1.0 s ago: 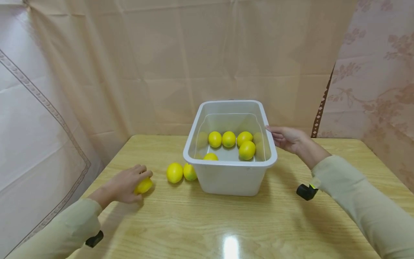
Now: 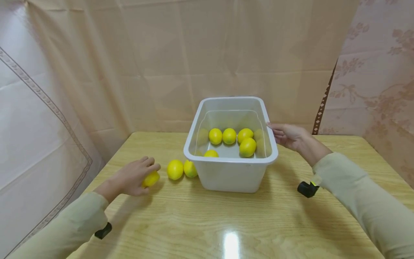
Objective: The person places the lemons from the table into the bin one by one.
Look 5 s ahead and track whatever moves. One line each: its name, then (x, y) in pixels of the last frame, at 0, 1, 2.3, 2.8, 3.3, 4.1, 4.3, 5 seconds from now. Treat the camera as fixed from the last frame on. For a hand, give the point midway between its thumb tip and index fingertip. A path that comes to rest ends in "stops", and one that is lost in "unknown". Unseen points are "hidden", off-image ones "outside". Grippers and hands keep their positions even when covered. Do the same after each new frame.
yellow lemon: (150, 178) (152, 172) (155, 164) (155, 160) (156, 156) (159, 149) (161, 144) (165, 135)
left hand: (154, 179) (156, 173) (158, 166) (159, 163) (160, 158) (162, 152) (163, 149) (168, 140)

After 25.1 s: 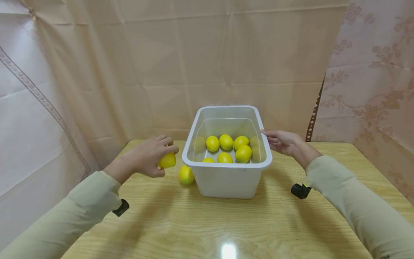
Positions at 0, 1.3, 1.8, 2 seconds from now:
yellow lemon: (167, 160) (172, 145) (179, 137) (183, 135)
left hand: (171, 161) (176, 148) (182, 141) (185, 140)

